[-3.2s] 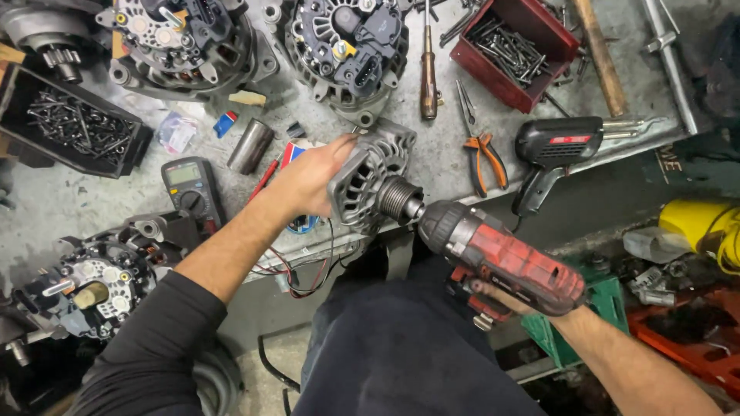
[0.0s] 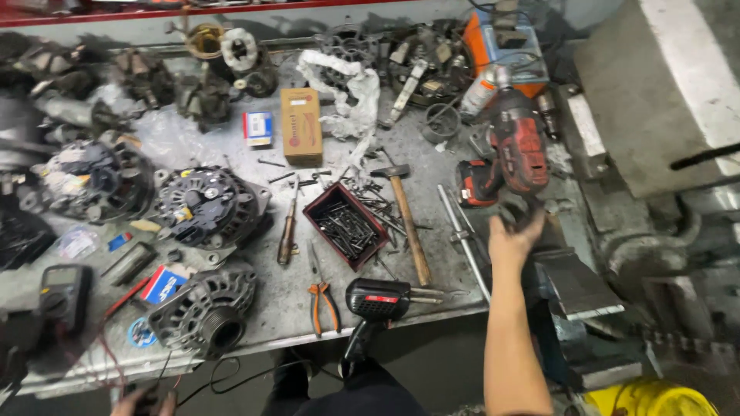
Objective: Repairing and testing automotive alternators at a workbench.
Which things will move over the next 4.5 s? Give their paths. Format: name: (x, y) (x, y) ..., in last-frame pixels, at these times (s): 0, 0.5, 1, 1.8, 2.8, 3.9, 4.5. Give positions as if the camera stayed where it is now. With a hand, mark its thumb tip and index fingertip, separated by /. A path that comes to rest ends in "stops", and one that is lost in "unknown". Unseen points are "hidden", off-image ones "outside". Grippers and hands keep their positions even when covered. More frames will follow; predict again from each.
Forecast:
alternator front housing with rotor and pulley: (206, 310) (206, 310) (211, 304) (197, 324) (233, 309) (237, 314) (245, 311)
left hand: (171, 393)/(149, 384) (174, 337)/(144, 311) (166, 357)/(153, 322) (181, 367)/(167, 338) (169, 375)/(128, 344) (188, 331)/(191, 309) (162, 328)/(166, 313)
right hand: (493, 216)/(527, 197) (250, 380)/(266, 324) (226, 352)/(250, 317) (253, 342)/(223, 370) (210, 316)/(248, 289) (271, 323)/(271, 286) (293, 379)/(291, 381)

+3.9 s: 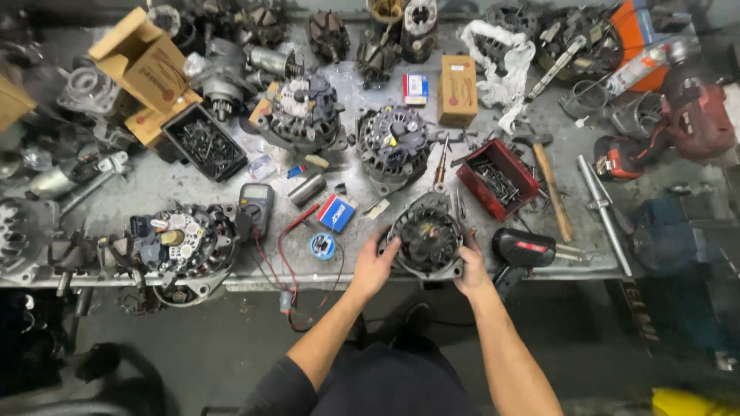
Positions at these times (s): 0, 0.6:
left hand: (396, 243)/(389, 229) (374, 237)/(368, 228)
right hand: (455, 251)/(451, 222) (467, 305)/(457, 310)

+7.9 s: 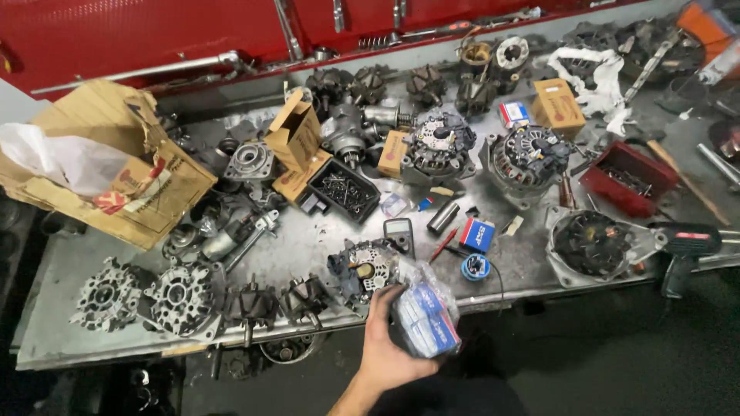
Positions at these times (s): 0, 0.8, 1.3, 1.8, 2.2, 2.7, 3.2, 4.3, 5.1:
plastic bag of bearing boxes: (423, 315) (436, 317) (444, 324) (444, 343) (456, 375) (454, 377) (444, 381) (432, 384) (406, 384)
small blue SKF bearing box: hidden hidden hidden hidden hidden (472, 370) (465, 379) (450, 376) (434, 387)
left hand: (437, 352)/(402, 285) (442, 359)/(422, 286) (441, 371)/(435, 297) (450, 388)/(431, 307) (462, 371)/(453, 336) (450, 377)/(441, 345) (452, 378)/(442, 344) (434, 364)/(424, 342) (415, 370)/(397, 346)
right hand: (639, 245)/(637, 194) (467, 317)/(452, 287) (475, 297)/(468, 282) (472, 337)/(471, 324) (470, 365)/(468, 345) (491, 359)/(504, 361) (461, 395)/(461, 368) (442, 389)/(446, 361) (435, 409)/(430, 385)

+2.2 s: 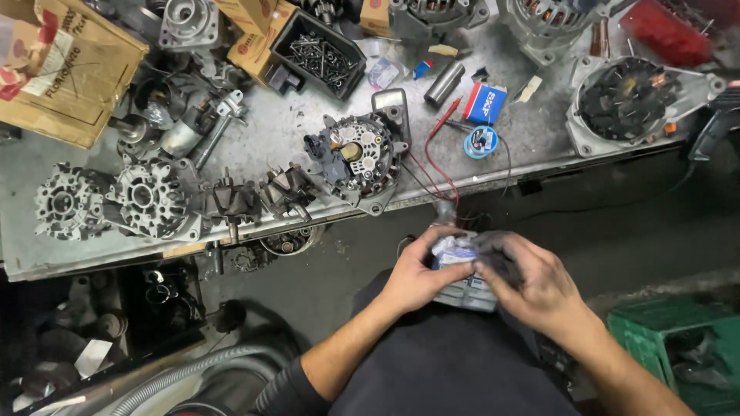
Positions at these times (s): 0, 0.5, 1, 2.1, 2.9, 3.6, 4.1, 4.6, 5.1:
plastic bag of bearing boxes: (462, 273) (459, 272) (448, 277) (435, 279) (406, 280) (259, 127) (250, 136) stops
small blue SKF bearing box: hidden (481, 269) (472, 278) (456, 274) (438, 289) (521, 231) (486, 221) (487, 209) (489, 210)
left hand: (471, 271)/(465, 233) (456, 276)/(449, 242) (457, 275)/(451, 239) (440, 261)/(430, 236) (419, 269)/(400, 242) (269, 123)/(229, 115) (369, 137)/(323, 104) (483, 232)/(473, 187) (493, 240)/(476, 187)
right hand: (482, 268)/(483, 246) (503, 259)/(518, 261) (467, 295)/(471, 269) (446, 286)/(454, 260) (437, 308)/(435, 288) (548, 228)/(532, 209) (505, 220)/(508, 194) (509, 204)/(509, 195) (507, 202)/(510, 195)

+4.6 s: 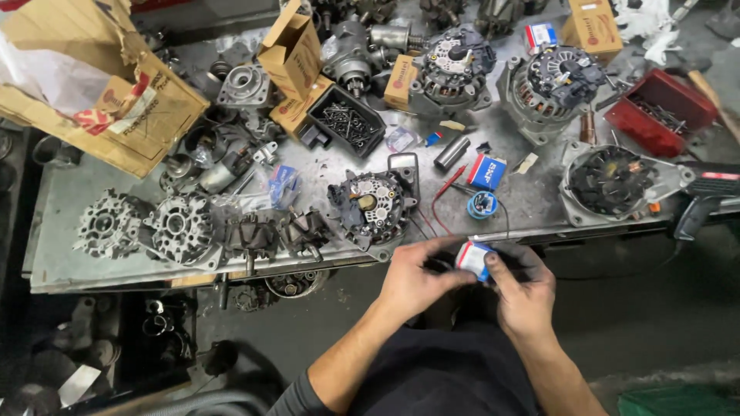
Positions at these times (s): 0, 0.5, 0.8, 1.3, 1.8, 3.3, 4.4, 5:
small blue SKF bearing box: (475, 260) (477, 261) (473, 261) (461, 267) (459, 269) (463, 283) (467, 295) (470, 303)
left hand: (471, 278)/(461, 240) (480, 286)/(464, 239) (477, 283)/(458, 240) (463, 282)/(465, 242) (462, 282)/(466, 246) (462, 294)/(469, 265) (479, 312)/(476, 279) (481, 314)/(477, 290)
right hand: (495, 257)/(495, 250) (492, 255)/(496, 249) (487, 262)/(494, 254) (461, 288)/(476, 245) (460, 289)/(475, 257) (461, 308)/(479, 270) (487, 311)/(487, 279) (484, 319)/(490, 291)

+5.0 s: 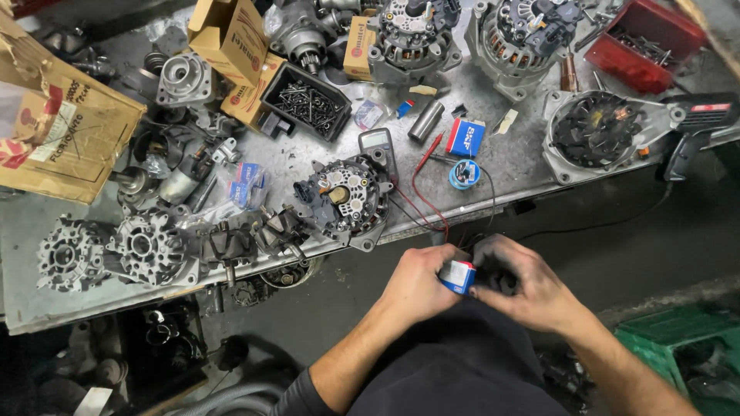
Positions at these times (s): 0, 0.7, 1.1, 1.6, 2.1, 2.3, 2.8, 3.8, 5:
small blue SKF bearing box: (458, 276) (467, 283) (457, 238) (422, 236) (411, 231) (416, 228) (414, 243) (426, 242) (431, 256)
black-handled screwdriver: hidden hidden hidden hidden (506, 131) (495, 123) (526, 150) (498, 317) (464, 307)
left hand: (470, 286)/(465, 262) (489, 309)/(472, 270) (481, 257)/(464, 226) (435, 235)/(430, 227) (412, 227)/(409, 214) (432, 239)/(425, 218) (414, 235)/(419, 225) (441, 263)/(426, 218) (448, 257)/(421, 233)
right hand: (474, 292)/(478, 261) (485, 280)/(486, 264) (502, 180)/(501, 164) (481, 147)/(482, 141) (513, 155)/(501, 130) (503, 156)/(494, 140) (523, 155)/(522, 132) (518, 341)/(500, 306) (472, 320)/(460, 319)

